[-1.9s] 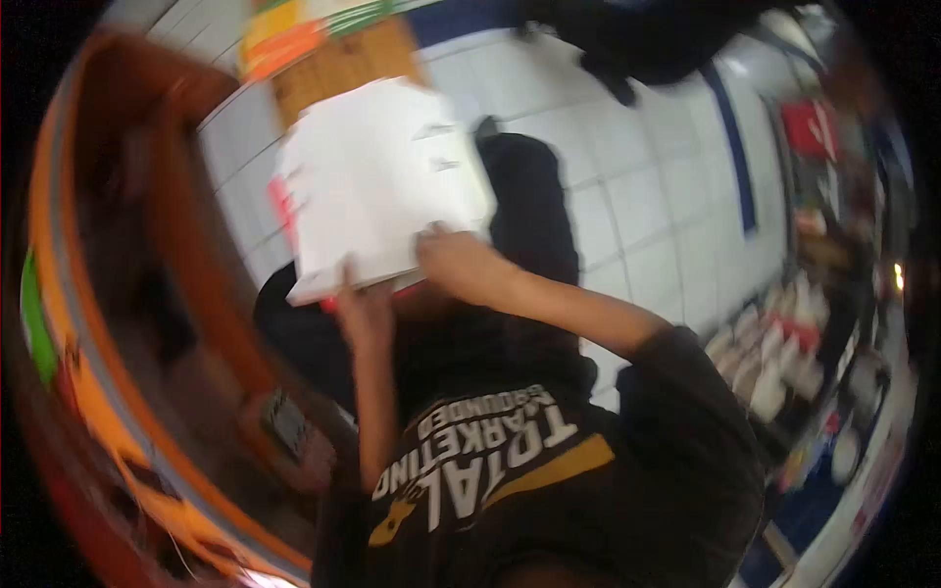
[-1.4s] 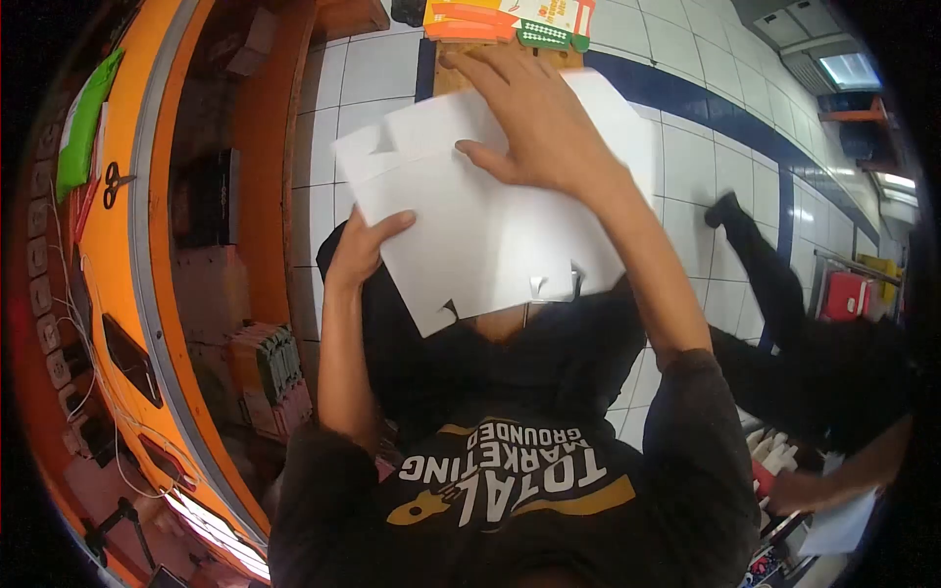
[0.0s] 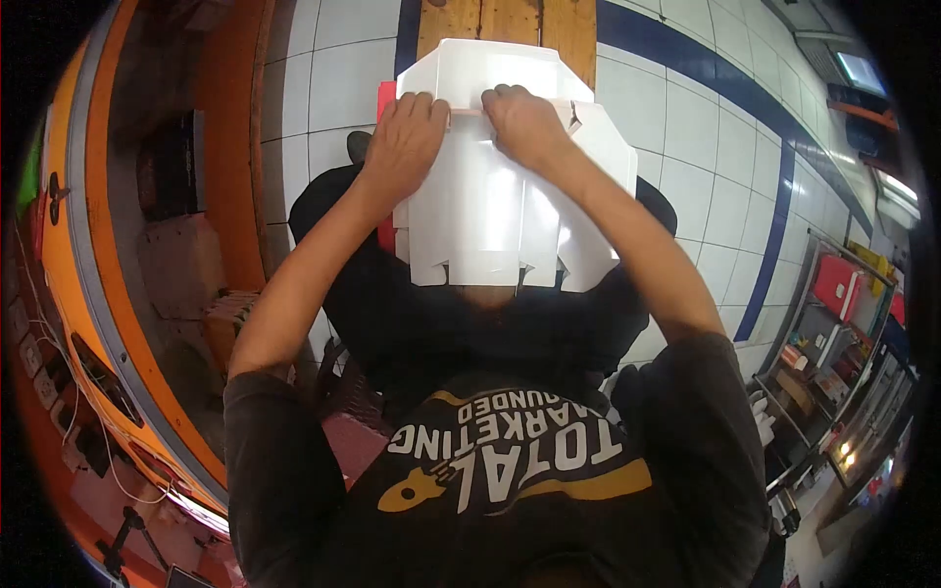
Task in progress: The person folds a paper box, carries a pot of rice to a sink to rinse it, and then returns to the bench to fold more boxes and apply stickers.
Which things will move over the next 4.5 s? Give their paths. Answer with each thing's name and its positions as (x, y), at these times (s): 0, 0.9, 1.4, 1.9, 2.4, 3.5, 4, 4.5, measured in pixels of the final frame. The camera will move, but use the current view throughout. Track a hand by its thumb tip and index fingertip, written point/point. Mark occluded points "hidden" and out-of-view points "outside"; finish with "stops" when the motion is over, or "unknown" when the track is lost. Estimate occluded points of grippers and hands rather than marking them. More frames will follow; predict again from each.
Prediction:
printed paper box blank: (500, 194) (506, 190) (513, 156) (519, 149) (514, 145) (506, 142) (509, 136) (540, 80)
left hand: (437, 132)/(441, 119) (463, 130)/(464, 103) (428, 198)/(411, 173) (433, 190)/(411, 177) (434, 257)/(438, 243) (483, 233)/(473, 225) (483, 227)/(474, 214) (533, 208)/(503, 186)
right hand: (499, 122)/(495, 112) (545, 141)/(547, 140) (568, 122)/(568, 109) (505, 262)/(489, 233) (507, 234)/(501, 224) (545, 276)/(541, 239) (546, 236)/(543, 222) (658, 162)/(646, 143)

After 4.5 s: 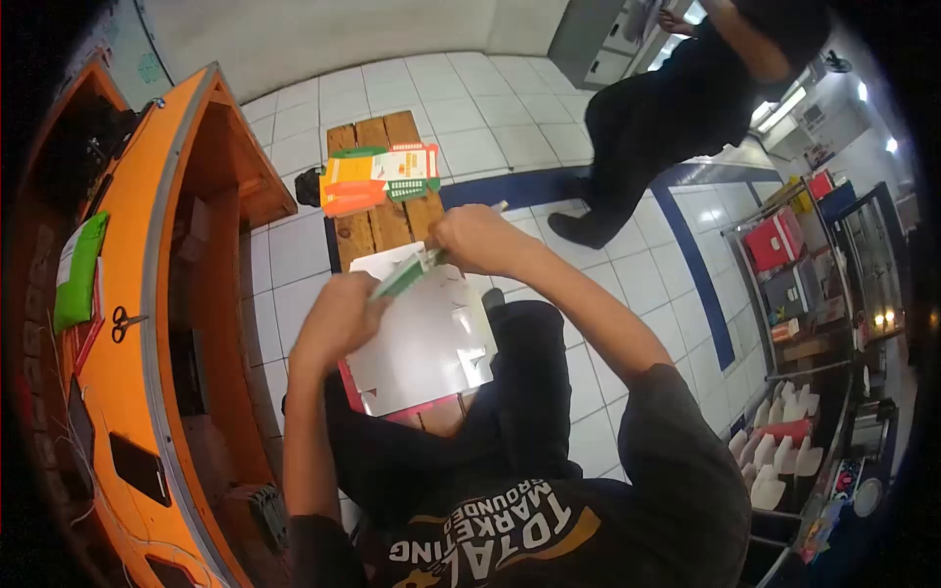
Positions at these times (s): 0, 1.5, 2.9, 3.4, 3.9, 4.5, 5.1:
printed paper box blank: (419, 265) (376, 178) stops
printed paper box blank: (423, 335) (407, 331) (413, 333) (412, 334) (421, 335) (420, 364) (408, 381)
left hand: (391, 308)/(378, 306) (358, 376)/(361, 364) (361, 339)/(362, 349) (394, 369)/(384, 358) (376, 332)/(391, 336) (409, 423)/(412, 418) (432, 420)/(425, 417)
right hand: (454, 264)/(445, 259) (372, 363)/(383, 358) (405, 381)/(401, 379) (402, 375)/(395, 371) (492, 378)/(473, 363) (472, 389)/(478, 393) (459, 408)/(460, 406)

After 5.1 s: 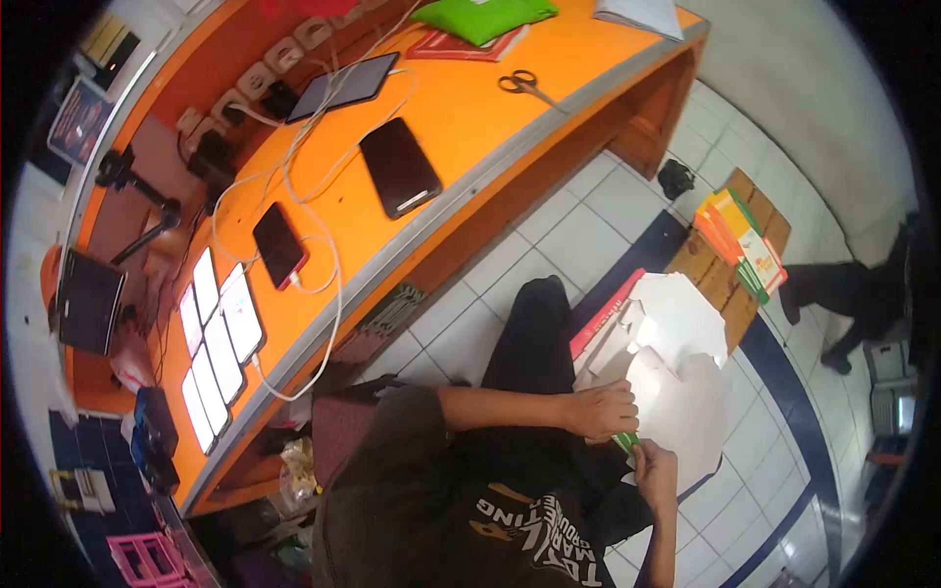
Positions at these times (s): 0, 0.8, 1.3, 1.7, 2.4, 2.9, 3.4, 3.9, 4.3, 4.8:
printed paper box blank: (673, 404) (653, 385) (702, 344) (737, 270) (747, 250) stops
printed paper box blank: (676, 309) (676, 309) (680, 339) (682, 364) (675, 360) (675, 353) (678, 359) (679, 361) (682, 381) (694, 405)
left hand: (621, 433)/(623, 426) (623, 442)/(620, 437) (648, 413)/(658, 396) (707, 301)/(709, 301) (621, 329)/(623, 316) (611, 403)/(606, 402) (634, 385)/(627, 388) (647, 352)/(639, 353) (645, 367)/(645, 352) (650, 389)/(665, 378)
right hand: (638, 448)/(637, 447) (656, 447)/(657, 449) (691, 419)/(702, 389) (654, 367)/(676, 355) (620, 355)/(643, 353) (645, 369)/(637, 379) (638, 382)/(629, 377) (630, 393)/(627, 383) (639, 389)/(639, 370) (669, 475)/(669, 465)

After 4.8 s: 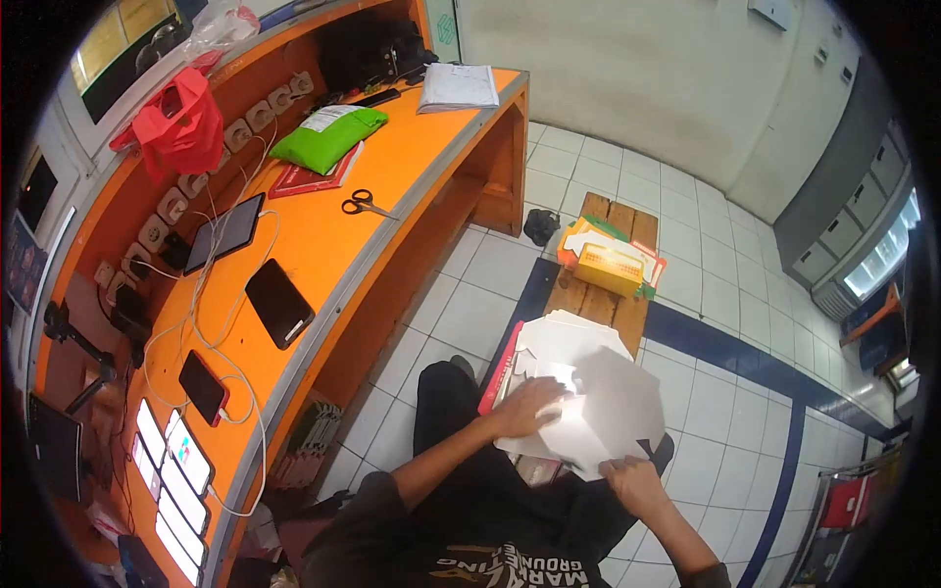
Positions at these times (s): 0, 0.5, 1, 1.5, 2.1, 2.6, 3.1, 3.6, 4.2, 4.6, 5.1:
printed paper box blank: (610, 260) (610, 260) (610, 260) (610, 260) (610, 260) (611, 268) (635, 333) (622, 323) (636, 306) (625, 315) hidden
printed paper box blank: (600, 412) (596, 431) (594, 430) (598, 423) (576, 371) (563, 362) (631, 277) (627, 277) (620, 278) (622, 281) (608, 285)
left hand: (556, 416)/(568, 402) (544, 460)/(546, 454) (552, 469)/(549, 464) (565, 465)/(559, 459) (544, 432)/(546, 426) (550, 419)/(561, 411) (613, 315)/(623, 313) (606, 307)/(618, 302) (601, 312)/(609, 310) (601, 312)/(602, 310) (579, 270)/(572, 263)
right hand: (612, 477)/(607, 469) (585, 472)/(584, 477) (570, 479)/(573, 475) (597, 468)/(602, 466) (608, 414)/(605, 385) (629, 283)/(635, 283) (628, 317)/(637, 311) (638, 317)/(634, 316) (639, 306)/(640, 309) (640, 298)/(637, 303) (639, 287)/(639, 296)

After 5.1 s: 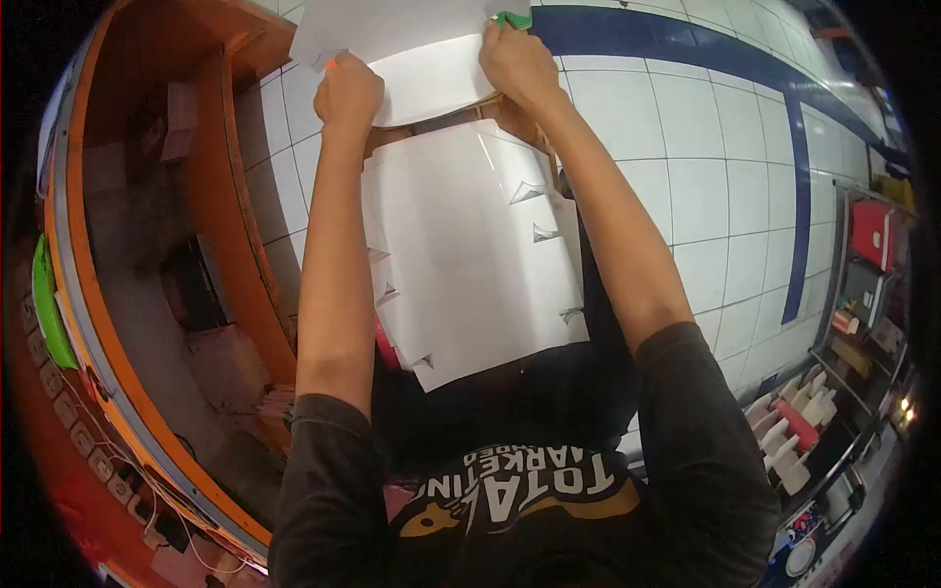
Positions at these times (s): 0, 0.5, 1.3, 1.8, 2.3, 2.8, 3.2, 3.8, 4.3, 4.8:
printed paper box blank: (473, 253) (473, 253) (473, 249) (476, 245) (471, 252) (475, 246) (482, 258) (534, 295) (533, 302) (526, 294)
left hand: (359, 71)/(346, 67) (364, 72)/(347, 63) (408, 395)/(390, 384) (458, 410)/(453, 409) (417, 379)/(424, 370) (433, 362)/(428, 359) (412, 342)/(406, 307) (462, 453)/(482, 447) (475, 433)/(471, 429) (479, 419)/(475, 421)
right hand: (486, 29)/(499, 37) (488, 35)/(505, 32) (404, 355)/(429, 312) (441, 334)/(451, 331) (448, 381)/(441, 362) (447, 374)/(441, 360) (446, 410)/(428, 372) (549, 420)/(552, 415) (535, 415)/(537, 406) (526, 433)/(523, 416)

